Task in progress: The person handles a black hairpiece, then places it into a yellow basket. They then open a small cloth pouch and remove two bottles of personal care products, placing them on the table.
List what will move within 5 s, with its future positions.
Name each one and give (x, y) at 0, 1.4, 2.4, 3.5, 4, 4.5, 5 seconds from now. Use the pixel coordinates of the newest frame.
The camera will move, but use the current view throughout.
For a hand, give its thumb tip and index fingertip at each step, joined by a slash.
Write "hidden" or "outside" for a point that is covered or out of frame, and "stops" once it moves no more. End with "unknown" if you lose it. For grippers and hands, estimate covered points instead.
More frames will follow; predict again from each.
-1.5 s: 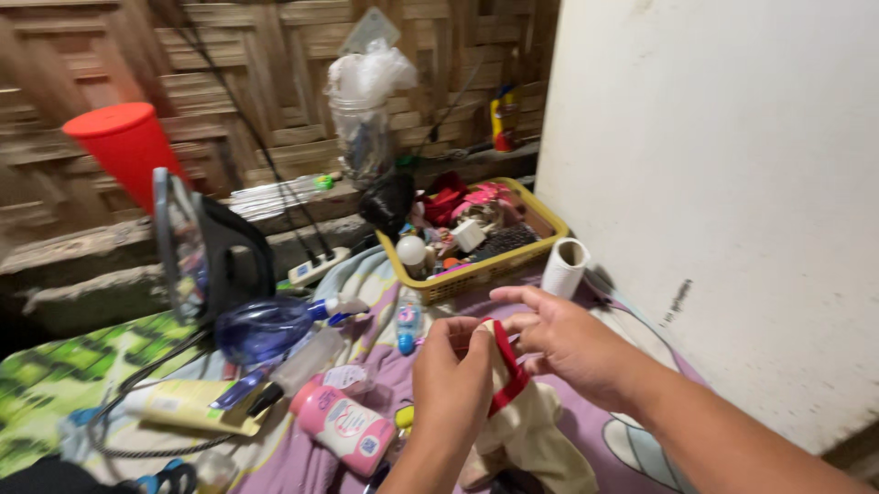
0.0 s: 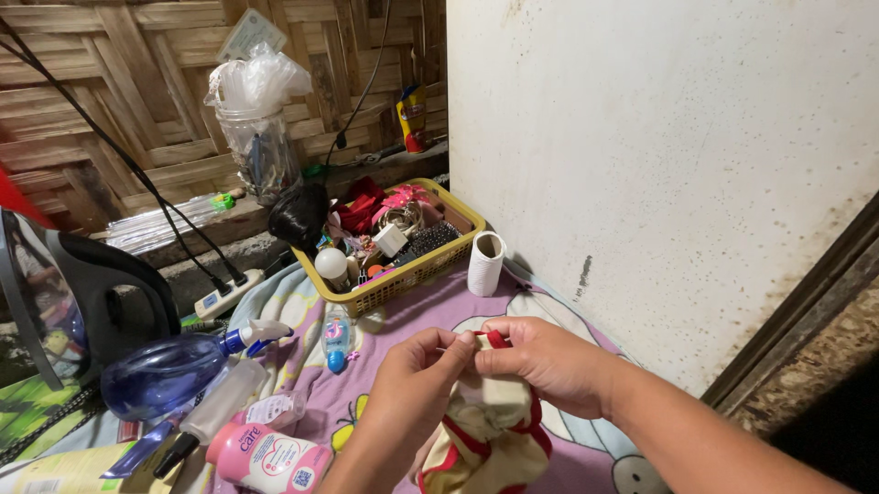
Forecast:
cream cloth with red trim: (488, 425) (474, 400) (414, 418) (378, 401) (374, 391) (404, 402) (417, 415)
beige bottle with pink pump: hidden hidden hidden outside (281, 457) (352, 439) (335, 466)
left hand: (468, 338)/(475, 355) (422, 330)/(415, 332) (387, 414)/(377, 397) outside (264, 412)/(260, 385) (374, 400)/(325, 374) (361, 437)/(310, 419)
right hand: (473, 358)/(457, 358) (450, 337)/(442, 335) (391, 293)/(383, 332) (398, 281)/(360, 295) (382, 313)/(362, 306) (382, 343)/(364, 357) (456, 326)/(437, 334)

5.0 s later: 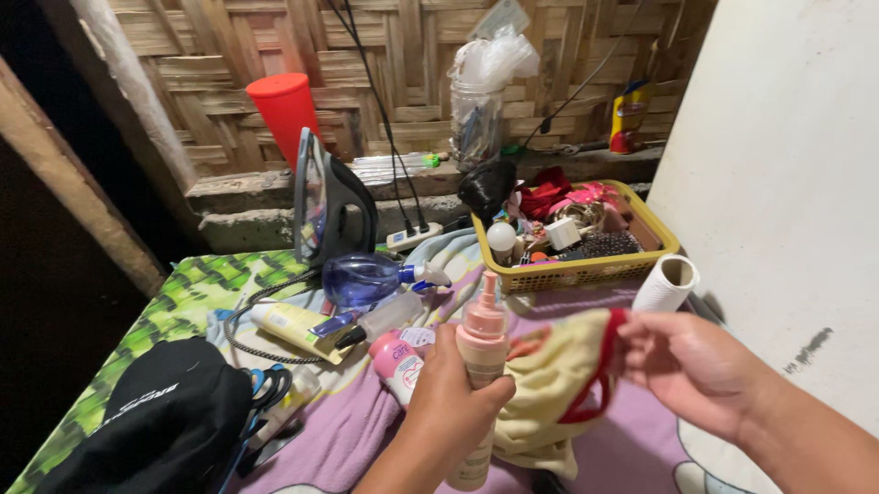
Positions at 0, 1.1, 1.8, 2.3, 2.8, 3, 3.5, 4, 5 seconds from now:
cream cloth with red trim: (556, 388) (501, 326) (497, 323) (555, 429) (546, 423) (549, 429) (551, 408) (555, 414) (551, 439)
beige bottle with pink pump: (477, 391) (538, 409) (532, 405) (509, 401) (500, 374) (503, 373) (507, 368) (515, 373) (513, 376)
left hand: (504, 380)/(469, 347) (570, 409)/(568, 378) (509, 396)/(567, 387) (519, 383)/(534, 379) (532, 367)/(481, 349) (539, 365)/(483, 350) (536, 364)/(491, 329) (546, 376)/(515, 322) (534, 376)/(511, 327)
right hand: (624, 326)/(601, 327) (514, 336)/(507, 320) (529, 331)/(514, 308) (517, 337)/(507, 310) (530, 335)/(527, 314) (528, 340)/(519, 313) (558, 300)/(543, 303) (561, 332)/(547, 341) (519, 367)/(509, 315)

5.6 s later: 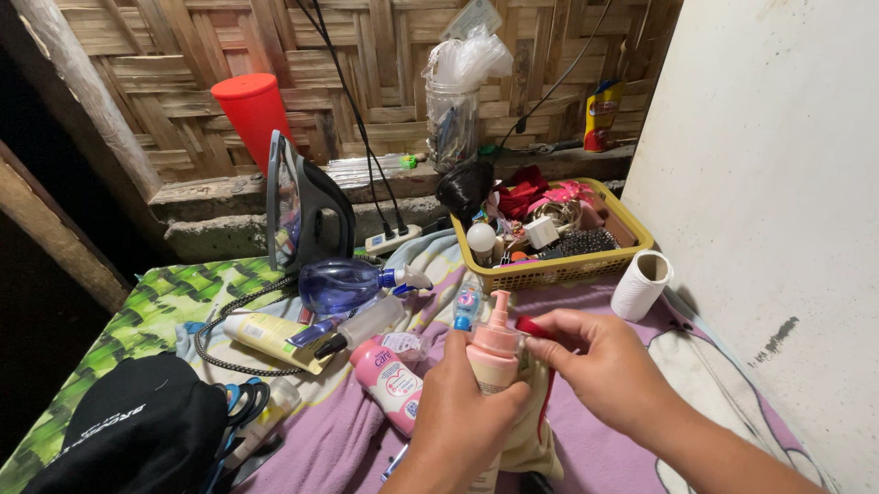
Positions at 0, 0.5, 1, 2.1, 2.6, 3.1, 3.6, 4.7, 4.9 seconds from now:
cream cloth with red trim: (534, 419) (534, 441) (545, 447) (542, 442) (530, 444) (542, 435) (548, 438) (536, 443) (535, 447)
beige bottle with pink pump: (489, 391) (503, 387) (511, 385) (502, 387) (492, 383) (506, 389) (514, 393) (506, 402) (504, 401)
left hand: (522, 382)/(483, 343) (536, 398)/(503, 363) (543, 401)/(511, 360) (536, 394)/(494, 360) (533, 383)/(489, 358) (536, 401)/(508, 364) (541, 407)/(514, 379) (535, 421)/(509, 387) (527, 420)/(507, 393)
right hand: (534, 347)/(521, 335) (535, 331)/(509, 325) (534, 329)/(509, 336) (521, 353)/(517, 344) (521, 364)/(505, 339) (548, 334)/(532, 325) (543, 337)/(553, 326) (539, 348)/(511, 327) (538, 347)/(520, 340)

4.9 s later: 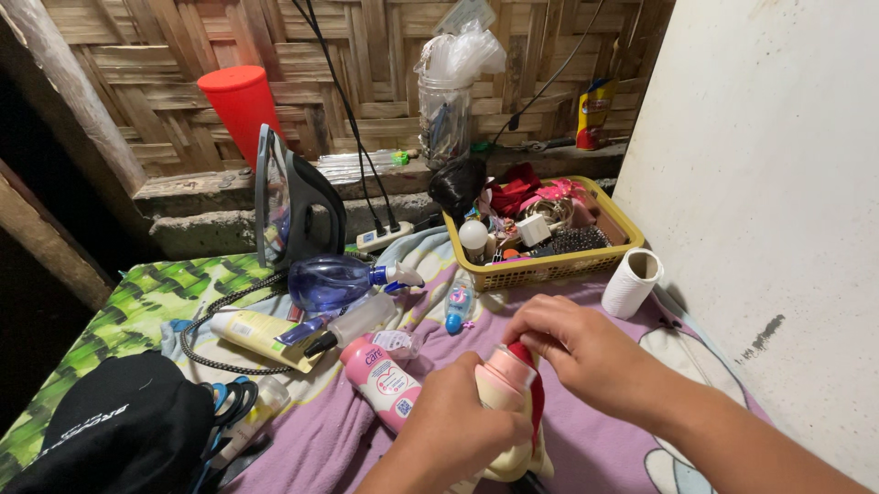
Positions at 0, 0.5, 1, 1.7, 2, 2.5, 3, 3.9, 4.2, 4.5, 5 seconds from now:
cream cloth with red trim: (527, 446) (529, 414) (522, 438) (526, 369) (518, 420) (529, 379) (535, 365) (520, 354) (532, 372) (525, 406) (511, 406)
beige bottle with pink pump: (497, 401) (492, 401) (494, 389) (472, 380) (483, 370) (487, 376) (476, 399) (478, 396) (478, 397) (477, 392) (458, 394)
left hand: (520, 420)/(500, 392) (516, 424)/(489, 392) (530, 407)/(509, 371) (507, 384)/(484, 353) (520, 378)/(486, 346) (515, 381)/(484, 349) (503, 378)/(496, 354) (481, 381)/(505, 358) (487, 382)/(502, 367) (486, 366)/(502, 347) (466, 372)/(496, 350)
right hand: (531, 346)/(513, 339) (539, 321)/(528, 316) (531, 326)/(515, 307) (564, 262)/(547, 248) (519, 297)/(504, 266) (536, 304)/(530, 285) (574, 295)/(558, 279) (548, 308)/(531, 274) (553, 305)/(543, 290) (535, 337)/(500, 357) (524, 370)/(506, 336)

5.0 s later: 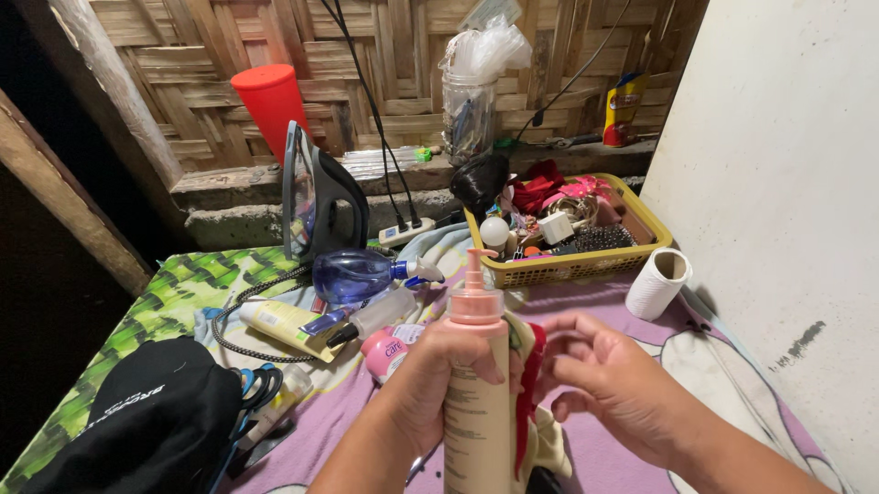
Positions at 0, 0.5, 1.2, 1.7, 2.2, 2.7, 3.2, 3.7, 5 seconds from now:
cream cloth with red trim: (530, 405) (567, 410) (583, 355) (581, 394) (553, 424) (533, 318) (493, 432) (499, 440) (557, 438)
beige bottle with pink pump: (477, 391) (470, 391) (506, 391) (489, 395) (508, 402) (521, 401) (471, 344) (498, 332) (606, 258)
left hand: (485, 369)/(515, 349) (480, 366)/(499, 316) (552, 373)/(553, 336) (511, 342)/(509, 338) (536, 336)/(532, 341) (529, 333)/(538, 326) (449, 273)/(447, 275) (451, 238)/(464, 246) (579, 326)/(578, 337)
right hand: (544, 370)/(527, 335) (593, 310)/(624, 327) (586, 256)/(563, 271) (568, 309)/(536, 331) (533, 332)/(510, 300) (533, 304)/(506, 298) (508, 386)/(497, 336) (512, 403)/(508, 361) (603, 275)/(606, 247)

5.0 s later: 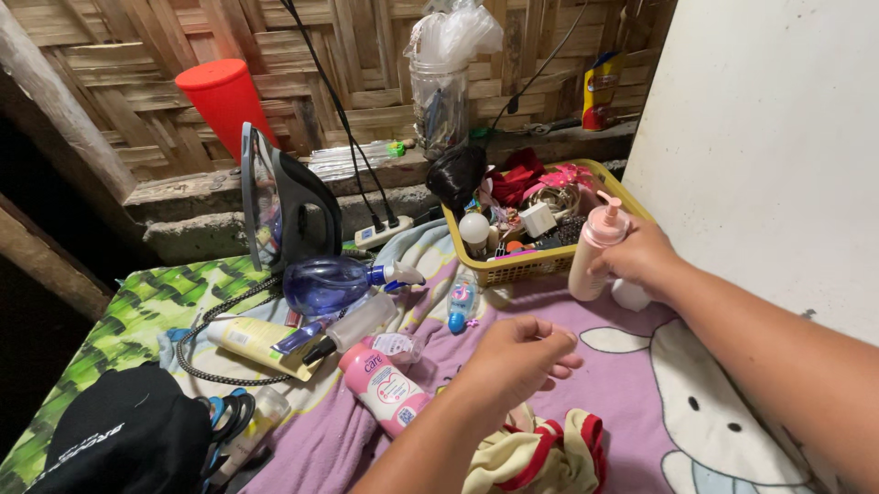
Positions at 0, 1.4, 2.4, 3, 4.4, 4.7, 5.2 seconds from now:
cream cloth with red trim: (538, 457) (538, 457) (538, 457) (538, 457) (390, 488) (378, 480) (378, 476)
beige bottle with pink pump: (596, 254) (624, 259) (628, 259) (634, 262) (580, 286) stops
white paper roll: (632, 294) (664, 268) (662, 278) stops
left hand: (569, 336)/(568, 345) (563, 359)/(563, 369) (559, 366)/(560, 371) (550, 369)/(550, 376) (418, 448)/(399, 452) (329, 364)/(324, 365) (269, 343)/(258, 345)
right hand: (593, 272)/(595, 242) (662, 274)/(667, 234) (629, 228)/(635, 214) (633, 239)/(675, 192) (456, 339)/(449, 337) (455, 355)/(435, 366) (455, 363)/(438, 362)

